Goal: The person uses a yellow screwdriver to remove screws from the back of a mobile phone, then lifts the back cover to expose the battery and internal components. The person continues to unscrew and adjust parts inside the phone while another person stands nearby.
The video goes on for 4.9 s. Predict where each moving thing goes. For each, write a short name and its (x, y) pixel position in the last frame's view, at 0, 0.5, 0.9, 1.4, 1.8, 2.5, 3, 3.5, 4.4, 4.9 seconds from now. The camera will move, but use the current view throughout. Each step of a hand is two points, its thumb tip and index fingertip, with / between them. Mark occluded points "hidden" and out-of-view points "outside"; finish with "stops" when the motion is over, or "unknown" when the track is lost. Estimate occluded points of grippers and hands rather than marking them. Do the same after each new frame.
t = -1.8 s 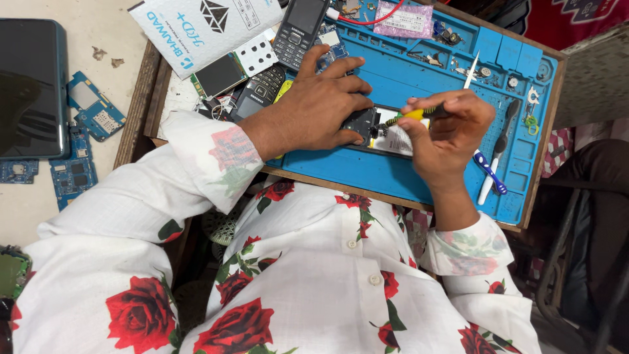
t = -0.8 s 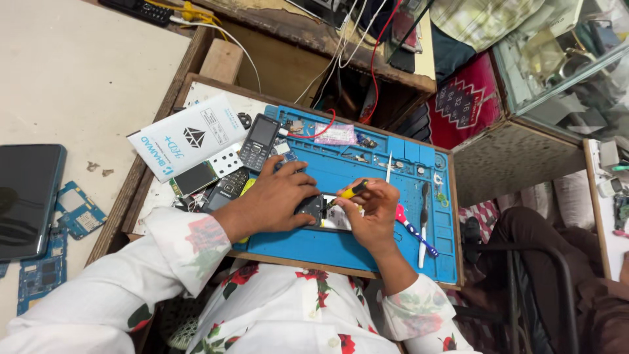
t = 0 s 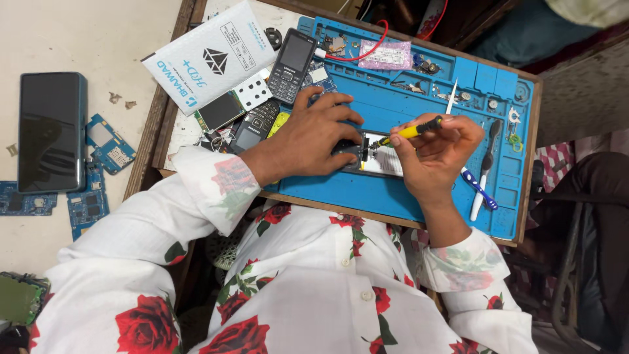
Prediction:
yellow and black screwdriver: (408, 133) (404, 129) (404, 121) (394, 117) (396, 116) (397, 115) (402, 118) (404, 118) (406, 119) (390, 125)
left hand: (351, 163)/(353, 148) (355, 156)/(354, 149) (363, 139)/(362, 130) (357, 133)/(361, 123) (353, 133)/(357, 118) (349, 134)/(349, 124) (352, 137)/(349, 130) (351, 136)/(349, 133) (348, 134)/(347, 129) (345, 145)/(343, 140)
right hand: (395, 136)/(440, 125) (389, 137)/(437, 122) (393, 129)/(439, 115) (382, 125)/(424, 114) (383, 124)/(425, 112) (384, 122)/(426, 110) (390, 124)/(435, 112) (391, 125)/(436, 112) (392, 126)/(439, 115) (376, 137)/(422, 120)

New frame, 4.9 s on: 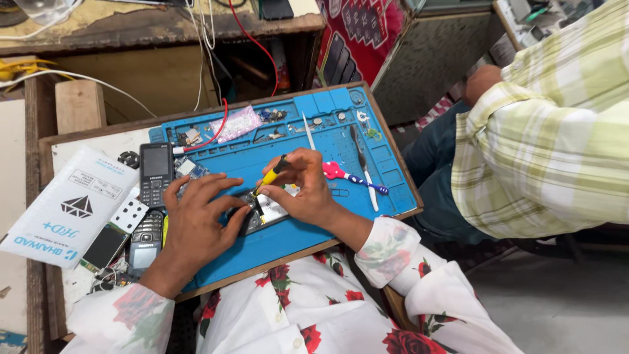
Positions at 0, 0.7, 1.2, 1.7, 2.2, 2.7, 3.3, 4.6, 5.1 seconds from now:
yellow and black screwdriver: (269, 177) (287, 164) (247, 186) (255, 187) (252, 188) (239, 197) (238, 196) (250, 194) (250, 191)
left hand: (245, 211)/(240, 208) (246, 213)/(226, 181) (247, 247)/(234, 200) (249, 244)/(236, 200) (248, 244)/(236, 198) (246, 240)/(235, 197) (245, 241)/(233, 196) (248, 246)/(235, 205) (250, 245)/(236, 200)
right hand: (267, 191)/(288, 162) (282, 175)/(306, 148) (249, 197)/(260, 169) (253, 195)/(266, 172) (248, 195)/(261, 172) (246, 201)/(242, 185) (249, 203)/(245, 188) (247, 203)/(252, 182) (248, 203)/(255, 175)

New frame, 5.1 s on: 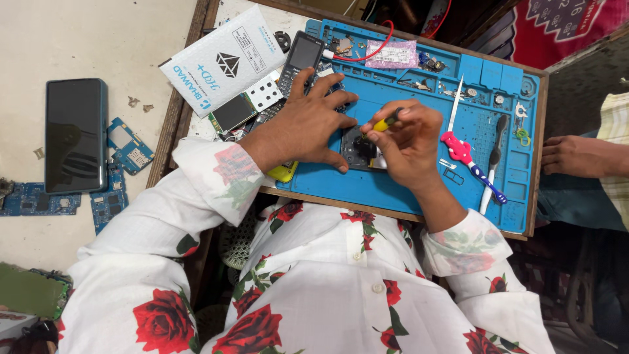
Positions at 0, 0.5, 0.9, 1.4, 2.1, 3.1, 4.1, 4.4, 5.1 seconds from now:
yellow and black screwdriver: (381, 125) (385, 123) (385, 123) (384, 124) (390, 122) (422, 106) (414, 100) (402, 94) (402, 99)
left hand: (342, 176)/(349, 128) (343, 164)/(349, 130) (344, 164)/(350, 130) (342, 165)/(349, 131) (343, 165)/(350, 129) (358, 136)/(351, 129) (363, 123)/(359, 117) (359, 117)/(357, 113) (357, 126)/(356, 121)
right hand: (368, 136)/(399, 112) (376, 132)/(408, 112) (378, 131)/(408, 110) (376, 131)/(403, 113) (379, 128)/(418, 109) (405, 112)/(457, 99) (400, 108)/(447, 88) (388, 109)/(433, 79) (382, 110)/(433, 87)

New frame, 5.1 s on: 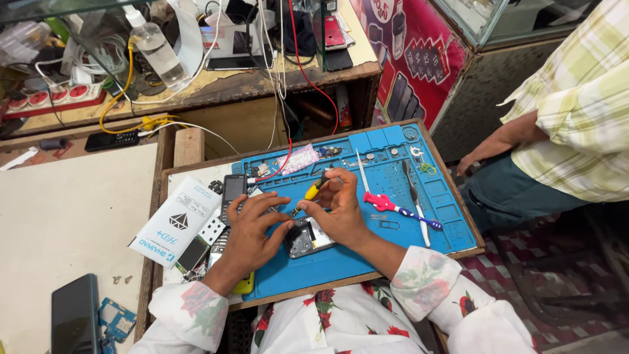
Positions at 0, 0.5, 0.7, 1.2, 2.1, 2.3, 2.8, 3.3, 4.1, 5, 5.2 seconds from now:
yellow and black screwdriver: (312, 193) (309, 196) (312, 198) (305, 194) (304, 199) (303, 200) (302, 200) (301, 200) (308, 194) (302, 196) (301, 196)
right hand: (303, 206)/(326, 176) (302, 209)/(323, 179) (301, 210)/(325, 181) (302, 206)/(318, 179) (299, 211)/(314, 183) (300, 211)/(315, 184) (300, 211)/(315, 186) (298, 214)/(313, 185) (300, 206)/(323, 179) (296, 208)/(314, 177) (296, 210)/(312, 176)

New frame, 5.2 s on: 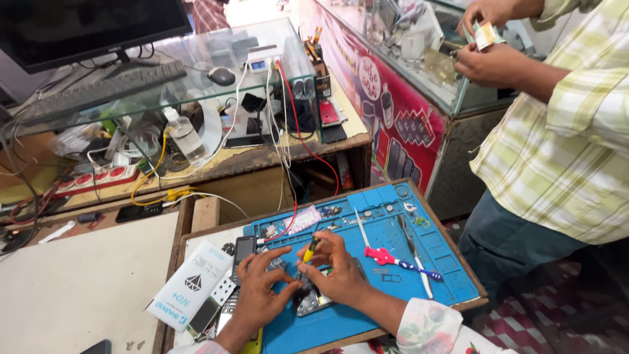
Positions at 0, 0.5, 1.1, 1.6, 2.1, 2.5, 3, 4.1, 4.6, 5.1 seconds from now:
yellow and black screwdriver: (308, 256) (303, 260) (308, 255) (312, 250) (321, 250) (314, 257) (316, 257) (315, 267) (314, 273) (317, 272)
left hand: (298, 288)/(290, 286) (300, 291)/(290, 288) (296, 286)/(298, 280) (295, 285)/(295, 281) (295, 287)/(295, 282) (302, 296)/(301, 290) (300, 292)/(299, 283) (313, 325)/(299, 280) (308, 297)/(304, 291) (310, 302)/(304, 292)
right hand: (304, 269)/(316, 236) (301, 276)/(310, 237) (306, 268)/(319, 235) (307, 267)/(323, 232) (308, 265)/(332, 230) (304, 273)/(322, 239) (307, 272)/(324, 237) (316, 278)/(318, 252) (312, 286)/(315, 260) (314, 284)/(322, 255)

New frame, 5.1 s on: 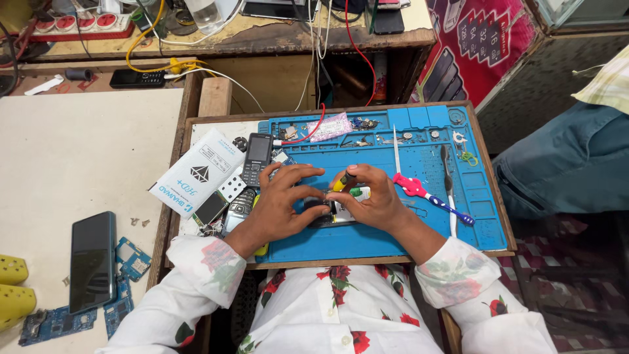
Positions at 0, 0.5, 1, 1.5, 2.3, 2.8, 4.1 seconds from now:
yellow and black screwdriver: (338, 186) (341, 189) (361, 188) (335, 202) (320, 209) (320, 214) (326, 209)
left hand: (323, 213)/(318, 202) (318, 241)/(311, 193) (313, 238)/(315, 193) (311, 237)/(316, 194) (313, 236)/(318, 192) (310, 238)/(318, 192) (312, 209)/(314, 205)
right hand: (332, 197)/(349, 170) (337, 199)/(347, 173) (358, 197)/(371, 170) (335, 211)/(349, 186) (321, 213)/(326, 194) (325, 218)/(332, 204) (332, 215)/(338, 198)

